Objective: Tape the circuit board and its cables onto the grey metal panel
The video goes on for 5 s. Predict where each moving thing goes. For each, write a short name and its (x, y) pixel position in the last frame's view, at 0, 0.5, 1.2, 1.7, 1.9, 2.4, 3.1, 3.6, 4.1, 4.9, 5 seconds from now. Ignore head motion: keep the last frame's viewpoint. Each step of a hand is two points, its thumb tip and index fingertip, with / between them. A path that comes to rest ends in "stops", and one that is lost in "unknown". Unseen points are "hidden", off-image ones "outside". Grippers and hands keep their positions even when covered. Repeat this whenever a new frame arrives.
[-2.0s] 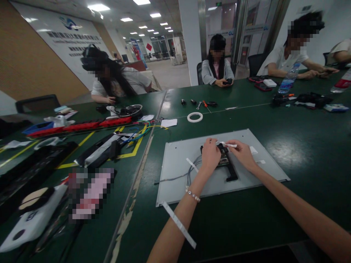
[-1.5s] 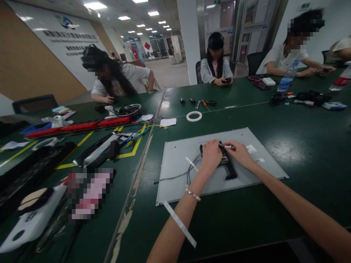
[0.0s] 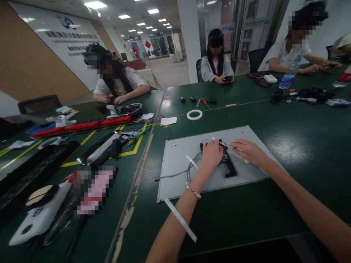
white tape strip: (181, 220) (181, 220) (180, 220) (180, 220) (181, 220) (181, 220) (181, 219) (181, 218) (182, 222) (195, 228) (213, 209)
right hand: (234, 150)/(229, 148) (233, 154)/(228, 154) (233, 154)/(226, 150) (233, 151)/(227, 149) (233, 152)/(227, 151) (232, 153)/(227, 153) (236, 167)/(228, 154) (241, 162)/(232, 155) (209, 217)/(204, 212) (217, 207)/(219, 207) (234, 181)/(235, 182)

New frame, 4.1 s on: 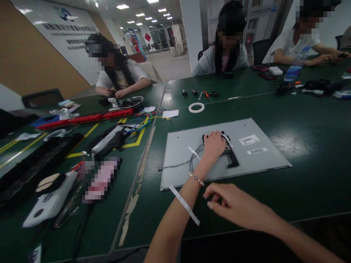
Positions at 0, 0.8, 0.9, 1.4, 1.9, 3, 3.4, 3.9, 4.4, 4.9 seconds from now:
grey metal panel: (223, 151) (223, 151) (223, 151) (223, 151) (223, 151) (223, 151) (223, 151) (224, 153) (237, 150) (259, 162)
white tape strip: (184, 205) (198, 204) (217, 183) (229, 162) (238, 158) (237, 159) (243, 167) stops
left hand: (222, 137)/(222, 135) (223, 138)/(223, 137) (223, 138)/(223, 137) (228, 138)/(231, 143) (231, 157)/(230, 162) (223, 165)/(222, 169) (202, 149)/(199, 153) (193, 146)/(192, 148) (175, 150)/(176, 146) (185, 152)/(185, 146)
right hand: (210, 202)/(205, 197) (219, 192)/(220, 192) (236, 168)/(236, 169) (241, 153)/(243, 155) (238, 152)/(241, 154) (251, 148)/(255, 151) (255, 142)/(253, 138) (243, 155)/(239, 141) (260, 159)/(255, 145) (261, 189)/(250, 169)

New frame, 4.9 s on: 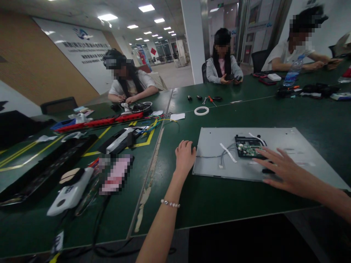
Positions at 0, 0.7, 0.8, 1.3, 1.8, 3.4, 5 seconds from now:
grey metal panel: (262, 153) (261, 150) (264, 149) (283, 135) (293, 127) (290, 124) (309, 128)
right hand: (266, 179)/(254, 161) (245, 180)/(234, 164) (244, 176)/(235, 161) (249, 144)/(247, 132) (257, 124)/(263, 116) (284, 122)/(288, 116) unknown

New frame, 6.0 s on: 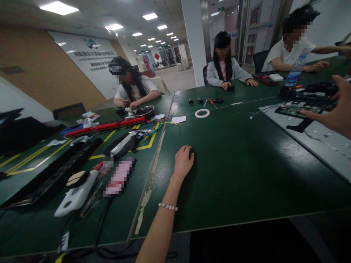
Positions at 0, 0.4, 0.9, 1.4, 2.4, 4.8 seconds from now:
circuit board in black bracket with cables: (301, 110) (249, 146) (222, 159) (221, 155) stops
white tape strip: (314, 137) (314, 137) (314, 137) (314, 137) (321, 139) hidden
left hand: (192, 153)/(193, 148) (192, 147)/(193, 142) (211, 162)/(211, 148) (214, 167)/(212, 150) (208, 165)/(210, 147) (208, 165)/(211, 149)
right hand: (298, 115)/(332, 81) (258, 149)/(256, 115) (232, 162)/(223, 137) (268, 134)/(270, 121) (323, 135)/(327, 136) unknown

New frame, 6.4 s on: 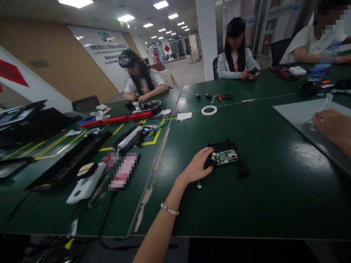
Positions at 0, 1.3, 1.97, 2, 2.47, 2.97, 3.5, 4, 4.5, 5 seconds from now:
grey metal panel: (322, 128) (322, 128) (322, 128) (322, 128) (322, 128) (322, 128) (322, 128) (339, 132) (327, 136) (314, 139)
left hand: (212, 168)/(216, 151) (236, 148)/(239, 151) (234, 154)/(234, 153) (235, 155)/(236, 153) (234, 153)/(240, 154) (244, 161)/(252, 156) (219, 143)/(230, 142) (201, 138)/(205, 135) (201, 137)/(204, 136) (193, 137)/(195, 135)

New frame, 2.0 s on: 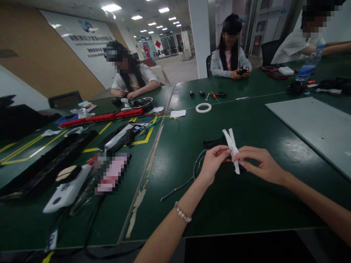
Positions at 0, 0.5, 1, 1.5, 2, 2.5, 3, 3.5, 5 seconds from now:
grey metal panel: (318, 127) (318, 127) (318, 127) (318, 127) (324, 129) (313, 132) (303, 135) (281, 140) (244, 142)
circuit board in black bracket with cables: (222, 153) (222, 153) (222, 153) (222, 153) (222, 153) (222, 153) (222, 153) (222, 153) (208, 179)
left hand: (231, 152)/(232, 150) (231, 150)/(237, 151) (242, 158)/(248, 152) (216, 140)/(226, 139) (197, 136)/(201, 133) (197, 135)/(199, 133) (188, 135)/(190, 133) (182, 135)/(183, 133) (159, 136)/(161, 133)
right hand: (243, 163)/(234, 161) (242, 166)/(234, 166) (237, 171)/(234, 172) (266, 151)/(254, 148) (331, 131)/(342, 133) unknown

